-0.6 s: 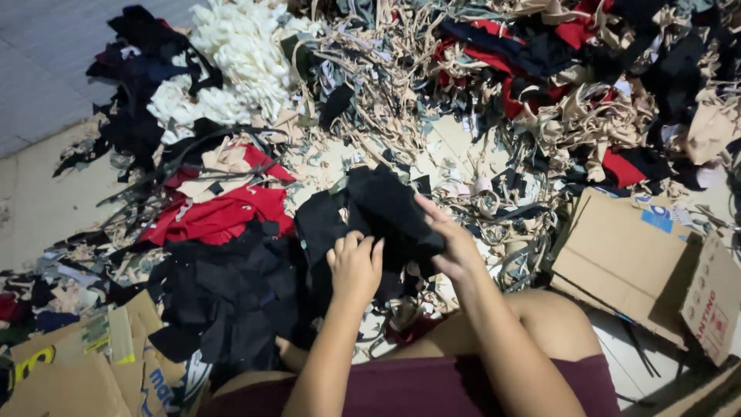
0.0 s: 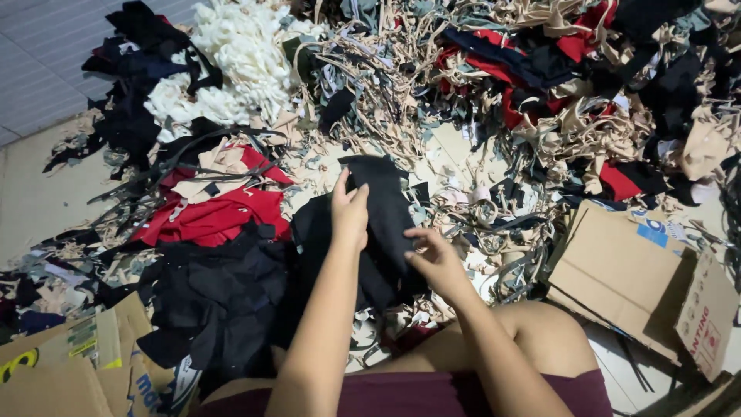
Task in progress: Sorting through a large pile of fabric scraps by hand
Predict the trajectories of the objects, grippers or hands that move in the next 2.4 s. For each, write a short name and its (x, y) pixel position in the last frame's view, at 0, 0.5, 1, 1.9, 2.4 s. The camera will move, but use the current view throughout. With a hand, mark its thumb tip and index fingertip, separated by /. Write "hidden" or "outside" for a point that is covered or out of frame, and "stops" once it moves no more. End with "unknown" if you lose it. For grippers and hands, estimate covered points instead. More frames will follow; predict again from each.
left hand: (366, 185)/(345, 170) (369, 209)/(370, 187) (384, 229)/(374, 203) (363, 238)/(349, 255) (334, 250)/(325, 241)
right hand: (406, 256)/(408, 230) (417, 279)/(408, 263) (427, 280)/(413, 266) (389, 266)/(390, 247) (391, 265)/(389, 241)

